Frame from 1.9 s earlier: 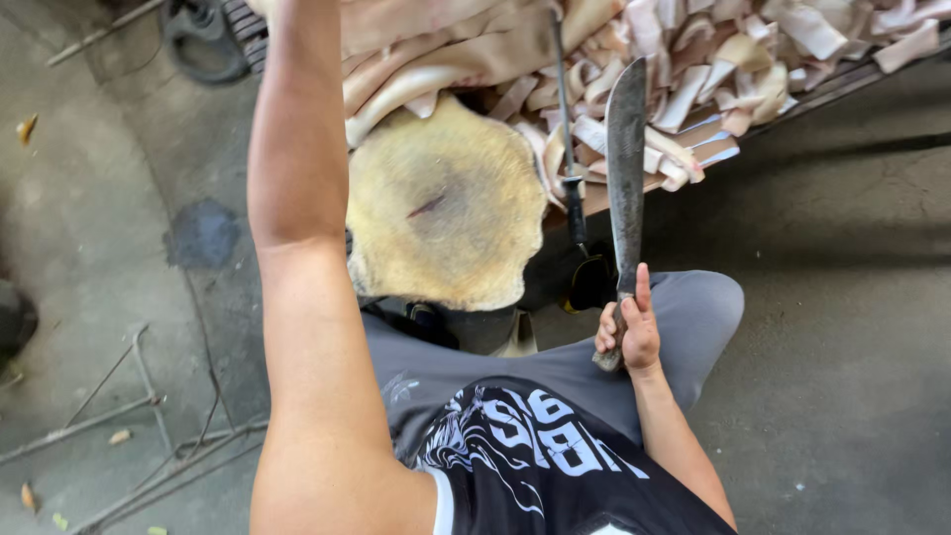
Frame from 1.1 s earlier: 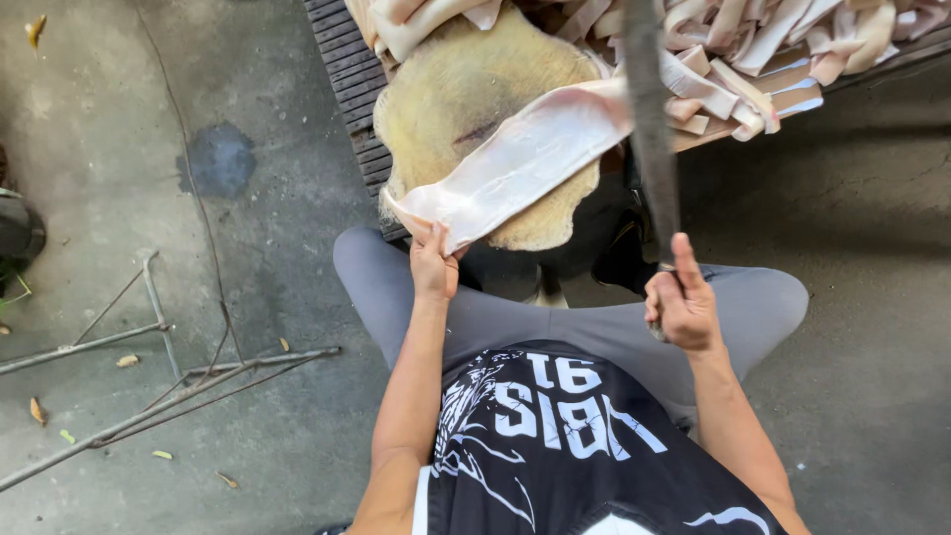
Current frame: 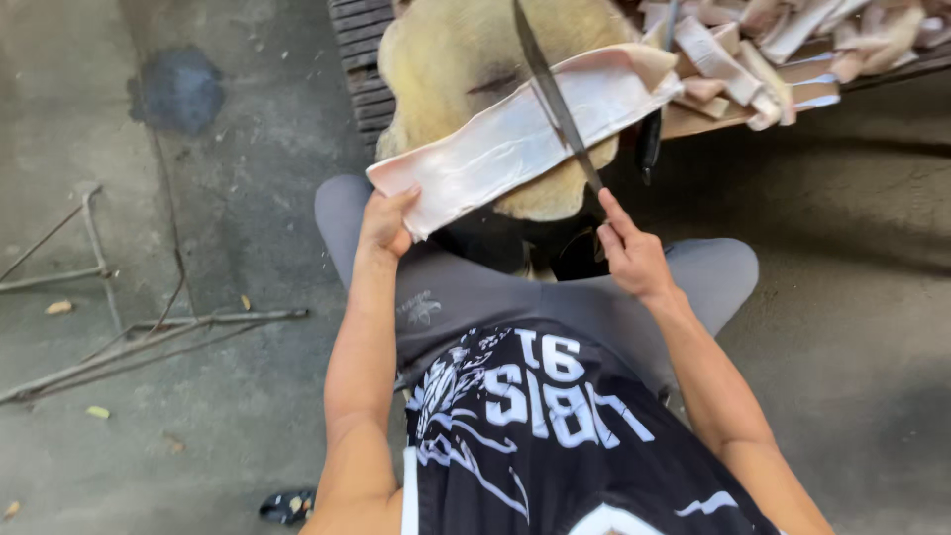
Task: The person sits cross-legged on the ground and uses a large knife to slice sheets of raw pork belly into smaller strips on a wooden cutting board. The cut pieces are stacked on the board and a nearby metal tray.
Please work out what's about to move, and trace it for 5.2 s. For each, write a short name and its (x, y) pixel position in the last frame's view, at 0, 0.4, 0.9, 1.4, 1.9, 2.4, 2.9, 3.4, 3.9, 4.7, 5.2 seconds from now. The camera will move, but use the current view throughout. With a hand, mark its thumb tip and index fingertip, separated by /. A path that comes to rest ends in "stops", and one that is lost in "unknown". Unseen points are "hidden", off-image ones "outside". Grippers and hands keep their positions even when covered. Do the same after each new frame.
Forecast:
large knife: (566, 122) (590, 109) (586, 114) (551, 141) (539, 147) (575, 119) (569, 102) (535, 141) (571, 113) (528, 134) (548, 120)
long pale pork sheet: (513, 144) (520, 131) (520, 142) (473, 168) (473, 173) (477, 171) (491, 164) (495, 158) (488, 154) (508, 153) (509, 149)
left hand: (418, 190)/(417, 168) (411, 189)/(408, 165) (413, 186)/(411, 164) (417, 196)/(417, 175) (433, 194)/(431, 168) (443, 189)/(438, 159) (465, 171)/(462, 149) (452, 164)/(447, 137) (454, 161)/(453, 143) (459, 156)/(457, 148) (460, 160)/(459, 160)
right hand: (609, 237)/(611, 199) (613, 242)/(622, 201) (616, 260)/(624, 213) (597, 248)/(597, 207) (571, 252)/(571, 214) (596, 287)/(620, 257) (591, 233)/(600, 191) (573, 243)/(573, 207) (593, 277)/(616, 250) (566, 270)/(574, 239) (583, 262)/(590, 214)

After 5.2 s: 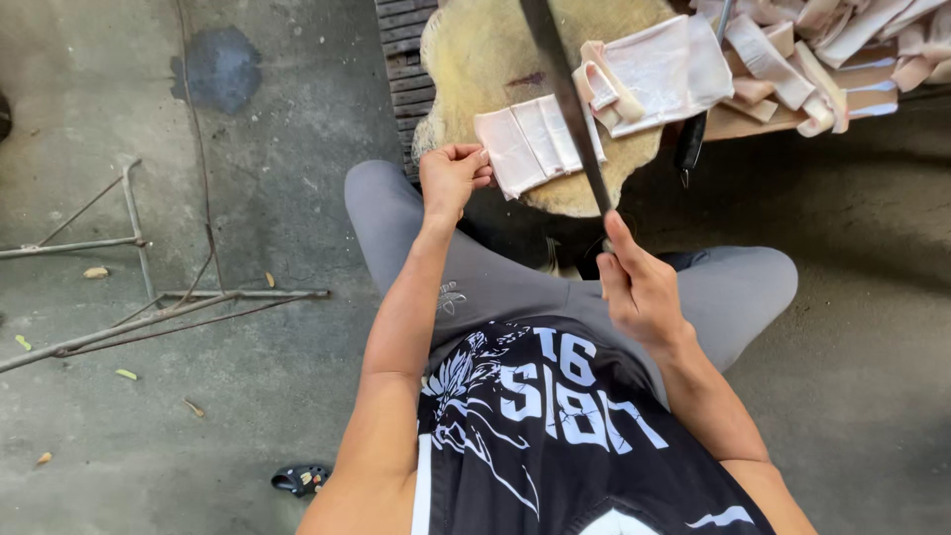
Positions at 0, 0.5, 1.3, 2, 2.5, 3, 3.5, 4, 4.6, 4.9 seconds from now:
large knife: (574, 116) (513, 141) (752, 132) (823, 136) (800, 138) (775, 122) (679, 110) (584, 111) (635, 85) (600, 97)
long pale pork sheet: (532, 144) (538, 134) (586, 159) outside hidden hidden hidden hidden hidden hidden
short rectangular pork piece: (663, 71) (663, 71) (663, 71) (663, 71) (663, 71) (668, 94) (548, 116) (533, 140) (532, 140) (525, 138)
left hand: (482, 154)/(481, 154) (480, 166)/(476, 149) (545, 174)/(601, 125) (830, 43)/(818, 26) outside (650, 90)/(628, 93) (482, 125)/(482, 108) (479, 158)/(480, 139) (463, 154)/(469, 142) (465, 158)/(471, 149)
right hand: (603, 262)/(613, 214) (559, 249)/(558, 211) (709, 248)/(744, 214) (745, 243)/(782, 217) (741, 241)/(773, 213) (722, 242)/(757, 208) (669, 246)/(693, 203) (623, 238)/(627, 198) (649, 241)/(663, 205) (643, 224)/(644, 186)

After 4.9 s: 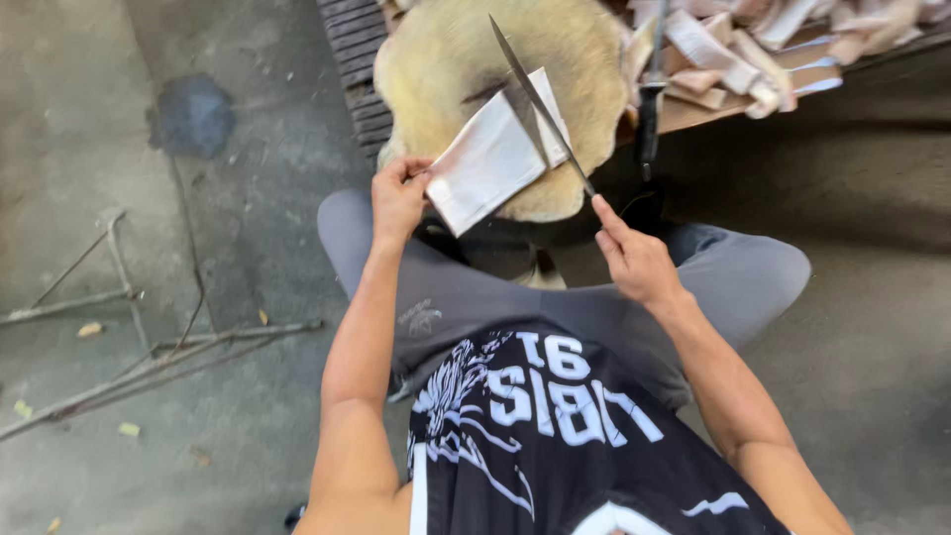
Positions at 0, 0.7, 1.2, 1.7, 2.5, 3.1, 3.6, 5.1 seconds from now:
large knife: (548, 122) (539, 120) (519, 145) (575, 108) (536, 147) (517, 163) (511, 152) (813, 124)
short rectangular pork piece: (487, 163) (486, 170) (492, 167) (503, 163) (502, 179) (498, 179) (500, 175) (768, 8)
left hand: (432, 186)/(437, 178) (447, 179)/(448, 170) (452, 164)/(450, 155) (472, 186)/(466, 181) (485, 200)/(485, 202) (493, 194)/(493, 199) (480, 214)/(482, 215) (754, 38)/(761, 12)
right hand: (603, 236)/(600, 200) (584, 236)/(582, 197) (561, 252)/(557, 214) (600, 238)/(608, 194) (577, 254)/(576, 218) (559, 262)/(555, 225) (560, 274)/(559, 238) (743, 236)/(775, 207)

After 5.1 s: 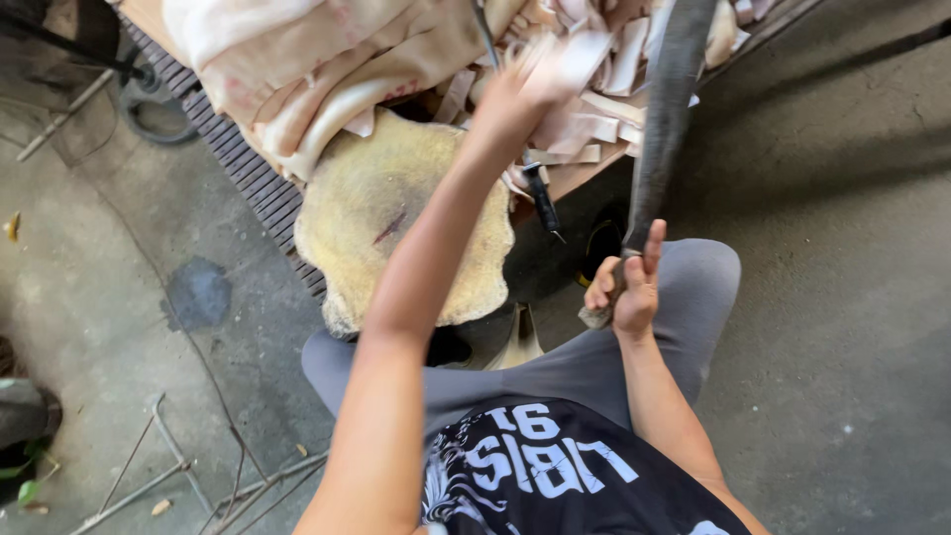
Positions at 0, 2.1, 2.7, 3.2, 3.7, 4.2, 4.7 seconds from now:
large knife: (661, 141) (647, 151) (485, 180) (550, 117) (494, 155) (446, 186) (470, 208)
wide pale pork sheet: hidden (431, 86) (456, 191) (437, 203) (431, 212) (437, 211) (446, 217)
left hand: (560, 96)/(562, 69) (365, 59)/outside (286, 267)/(314, 265) (316, 305)/(312, 294) (339, 320)/(330, 293) (329, 301)/(331, 284) (328, 310)/(330, 292)
right hand: (639, 261)/(660, 224) (642, 264)/(658, 228) (548, 293)/(545, 250) (583, 170)/(578, 191) (544, 266)/(552, 216) (521, 303)/(510, 254) (529, 297)/(518, 261)

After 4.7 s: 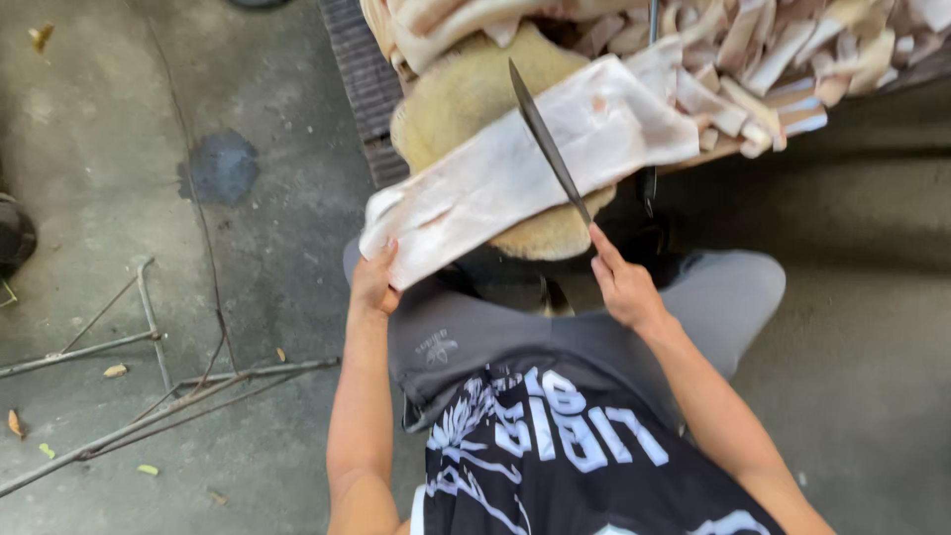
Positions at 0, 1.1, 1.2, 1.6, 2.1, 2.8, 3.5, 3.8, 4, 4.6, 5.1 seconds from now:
large knife: (557, 163) (600, 143) (615, 132) (521, 159) (584, 139) (501, 171) (526, 176) (542, 135) (549, 153) (564, 134) (551, 129)
wide pale pork sheet: (523, 171) (471, 177) (453, 189) (459, 192) (458, 190) (447, 201) (453, 207) (458, 189) stops
left hand: (387, 234)/(390, 219) (389, 232)/(385, 216) (387, 232)/(384, 215) (388, 232)/(386, 217) (389, 233)/(386, 216) (393, 239)/(390, 222) (396, 236)/(397, 218) (414, 228)/(413, 213) (410, 227)/(408, 211) (434, 218)/(426, 198) (440, 212)/(433, 190)
right hand: (592, 263)/(592, 226) (600, 293)/(625, 258) (615, 290)/(642, 251) (562, 263)/(557, 227) (594, 276)/(607, 249) (548, 270)/(541, 232) (567, 269)/(564, 232) (582, 251)/(586, 206) (584, 287)/(596, 255) (597, 267)/(607, 222) (582, 232)/(583, 191)

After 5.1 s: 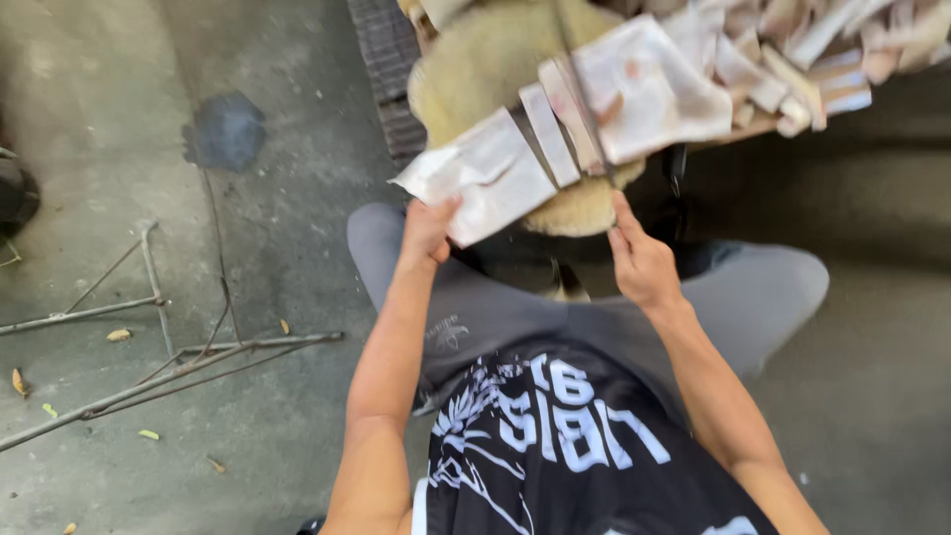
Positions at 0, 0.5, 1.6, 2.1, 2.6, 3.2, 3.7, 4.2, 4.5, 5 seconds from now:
large knife: (587, 111) (530, 144) (531, 145) (525, 149) (586, 136) (519, 152) (587, 130) (577, 131) (507, 164) (527, 144)
wide pale pork sheet: (483, 175) (481, 169) (491, 167) (468, 189) (483, 161) (491, 165) (490, 166) stops
left hand: (462, 193)/(455, 169) (471, 188)/(465, 164) (448, 173)/(449, 165) (434, 190)/(435, 180) (474, 187)/(471, 170) (466, 182)/(468, 183) (456, 176)/(457, 173) (456, 184)/(457, 180) (459, 182)/(461, 179) (462, 173)/(462, 174)
right hand: (611, 223)/(616, 180) (580, 253)/(576, 214) (578, 254)/(577, 217) (580, 288)/(582, 250) (609, 235)/(616, 195) (567, 260)/(568, 218) (593, 273)/(606, 240) (604, 279)/(617, 229) (556, 272)/(553, 235) (587, 301)/(595, 258)

